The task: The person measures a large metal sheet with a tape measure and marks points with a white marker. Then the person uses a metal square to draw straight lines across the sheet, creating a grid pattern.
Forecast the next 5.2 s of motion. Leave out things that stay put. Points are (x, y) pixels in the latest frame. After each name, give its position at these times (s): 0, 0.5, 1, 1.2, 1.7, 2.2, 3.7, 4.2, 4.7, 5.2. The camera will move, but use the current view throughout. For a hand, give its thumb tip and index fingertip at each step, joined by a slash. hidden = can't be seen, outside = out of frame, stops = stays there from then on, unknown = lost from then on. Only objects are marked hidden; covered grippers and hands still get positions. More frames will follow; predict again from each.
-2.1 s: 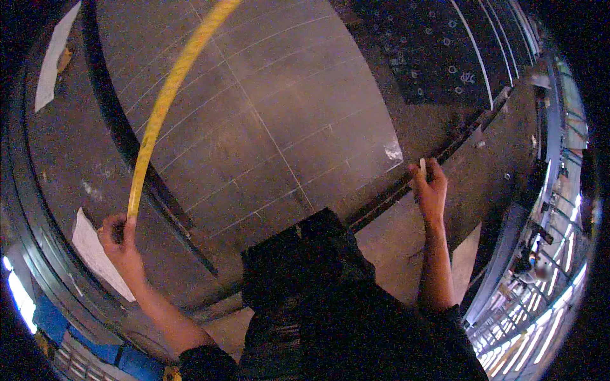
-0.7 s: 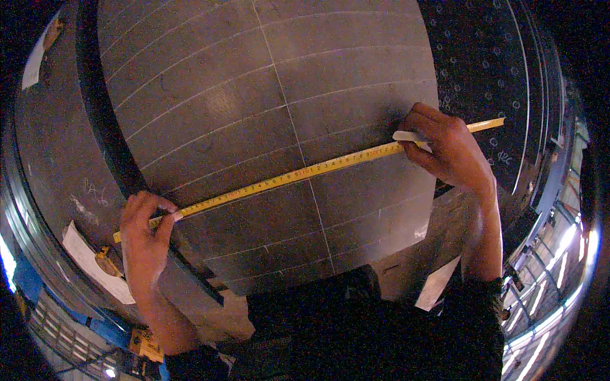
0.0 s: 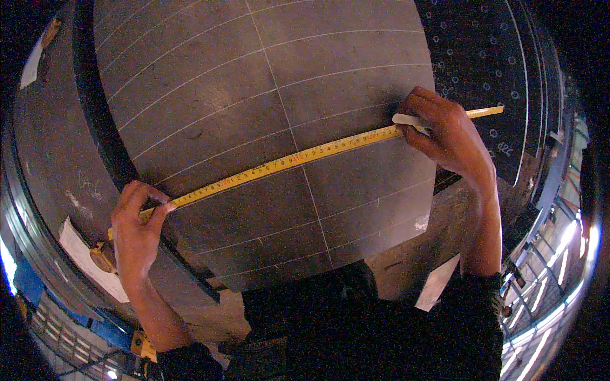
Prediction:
yellow measuring tape strip: (301, 157) (300, 157) (294, 162) (293, 164) (284, 167) (283, 169) (267, 174) (263, 175) (266, 175) (255, 178)
white chalk marker stick: (410, 121) (409, 120) (391, 142) (362, 169) (354, 165) (353, 164) (382, 158) (381, 154) (405, 189) (406, 151)
left hand: (168, 207)/(159, 200) (167, 207)/(159, 201) (162, 210)/(156, 206) (163, 211)/(156, 206) (161, 212)/(155, 208) (160, 212)/(153, 207) (158, 211)/(150, 211) (155, 215)/(149, 212) (160, 211)/(152, 211) (152, 214)/(146, 211)
right hand: (411, 131)/(406, 112) (410, 127)/(408, 113) (392, 155)/(394, 127) (362, 178)/(370, 172) (358, 176)/(367, 174) (352, 177)/(365, 174) (386, 171)/(392, 165) (385, 168)/(391, 162) (411, 201)/(418, 198) (410, 162)/(416, 158)

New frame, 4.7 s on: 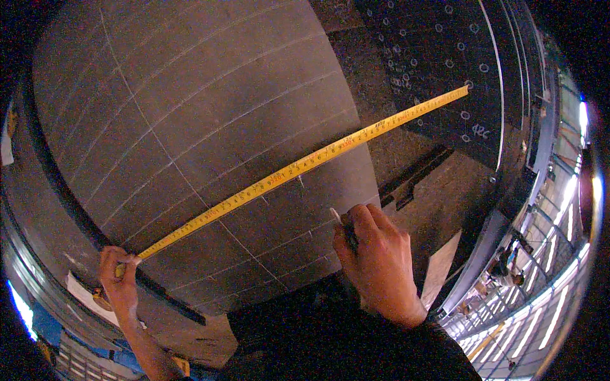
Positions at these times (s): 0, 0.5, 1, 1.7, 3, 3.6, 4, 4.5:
yellow measuring tape strip: (217, 211) (212, 213) (208, 218) (210, 220) (237, 189) (239, 188) (233, 191) (222, 203)
white chalk marker stick: (337, 218) (336, 175) (340, 169) (363, 219) (209, 228) (207, 241) (220, 265) (184, 244)
left hand: (134, 260)/(127, 262) (131, 261)/(124, 261) (131, 263)/(126, 265) (133, 264)/(127, 265) (143, 247)/(132, 245) stops
right hand: (346, 230)/(354, 225) (342, 186)/(349, 180) (344, 181)/(351, 175) (367, 231)/(377, 223) (215, 237)/(224, 234) (210, 251)/(217, 248) (227, 276)/(236, 272) (189, 259)/(199, 253)

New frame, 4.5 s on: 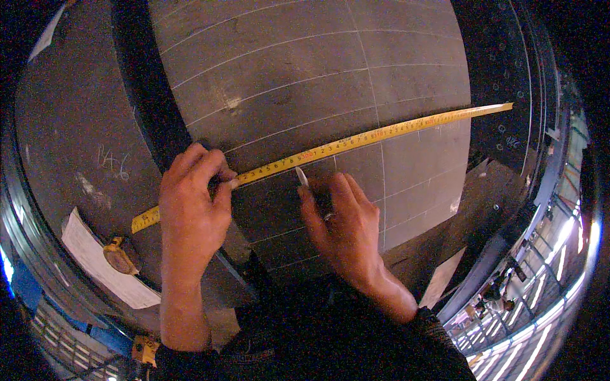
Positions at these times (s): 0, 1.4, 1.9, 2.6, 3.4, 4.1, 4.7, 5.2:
yellow measuring tape strip: (381, 134) (378, 134) (372, 134) (338, 113) hidden hidden outside outside
white chalk marker stick: (303, 179) (269, 193) (262, 191) (318, 281) (399, 232) (426, 211) (484, 122) outside
left hand: (228, 181)/(221, 174) (229, 179)/(223, 171) (230, 182)/(224, 171) (185, 175)/(174, 168) (226, 360)/(219, 360) (92, 237)/(80, 226) outside outside
right hand: (304, 199)/(322, 191) (274, 208)/(287, 202) (264, 206)/(275, 198) (325, 293)/(326, 273) (399, 240)/(400, 235) (433, 205)/(426, 200) (501, 117)/(492, 116) outside

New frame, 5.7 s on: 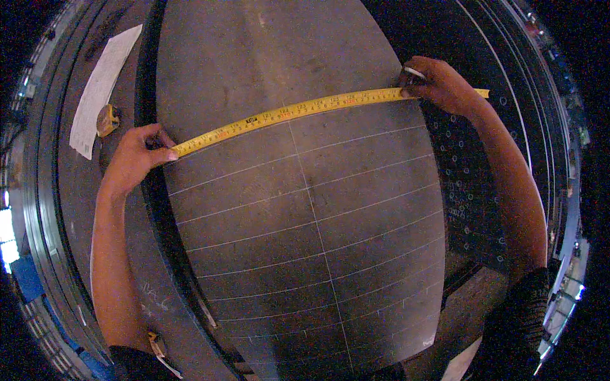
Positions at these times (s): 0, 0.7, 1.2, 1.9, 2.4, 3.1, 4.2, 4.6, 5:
white chalk marker stick: (415, 72) (418, 73) (416, 73) (364, 104) (363, 108) (360, 119) (426, 82) (425, 83) (429, 79)
right hand: (408, 92)/(408, 81) (409, 93)/(410, 83) (408, 86)/(411, 79) (352, 108)/(360, 101) (353, 109)/(360, 100) (347, 112)/(352, 106) (422, 93)/(420, 75) (417, 92)/(418, 74) (423, 82)/(424, 71)

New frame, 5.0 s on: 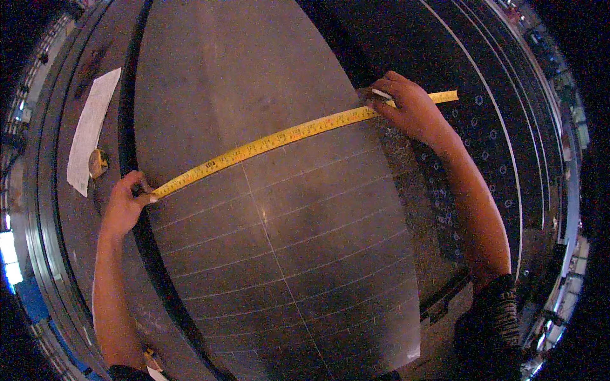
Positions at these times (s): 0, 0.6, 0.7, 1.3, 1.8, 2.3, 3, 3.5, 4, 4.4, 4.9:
yellow measuring tape strip: (245, 151) (242, 153) (242, 153) (240, 153) (240, 153) (229, 159) (228, 157) (226, 159) (247, 152) (291, 151) (287, 151)
white chalk marker stick: (381, 94) (343, 128) (341, 127) (335, 133) (377, 129) (360, 122) (357, 130) (409, 151) (414, 214) (273, 216) (256, 185)
left hand: (152, 198)/(144, 191) (151, 198)/(142, 191) (150, 199)/(141, 192) (149, 200)/(140, 193) (151, 198)/(142, 189) (148, 202)/(139, 195) (144, 201)/(137, 195) (143, 202)/(135, 195) (157, 200)/(147, 193) (189, 194)/(181, 184) (189, 191)/(184, 170)
right hand: (374, 99)/(377, 87) (332, 129)/(339, 119) (333, 130)/(340, 120) (326, 131)/(330, 125) (368, 116)/(375, 119) (355, 122)/(358, 108) (351, 124)/(353, 117) (408, 144)/(409, 141) (421, 227)/(421, 213) (281, 231)/(292, 222) (261, 196)/(270, 193)

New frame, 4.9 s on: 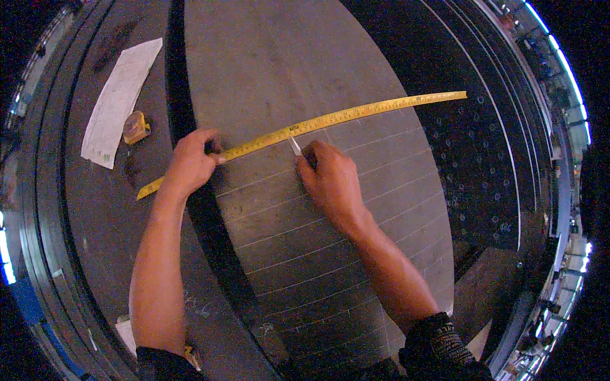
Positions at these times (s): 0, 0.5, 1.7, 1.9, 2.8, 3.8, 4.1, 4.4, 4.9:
white chalk marker stick: (297, 150) (301, 146) (268, 155) (268, 156) (261, 172) (243, 162) (243, 163) (240, 164) (247, 212)
right hand: (303, 159)/(310, 158) (303, 157)/(312, 159) (270, 167)/(282, 165) (270, 168)/(282, 166) (270, 179)/(269, 153) (245, 172)/(257, 168) (246, 174)/(258, 168) (242, 174)/(256, 170) (249, 225)/(263, 211)

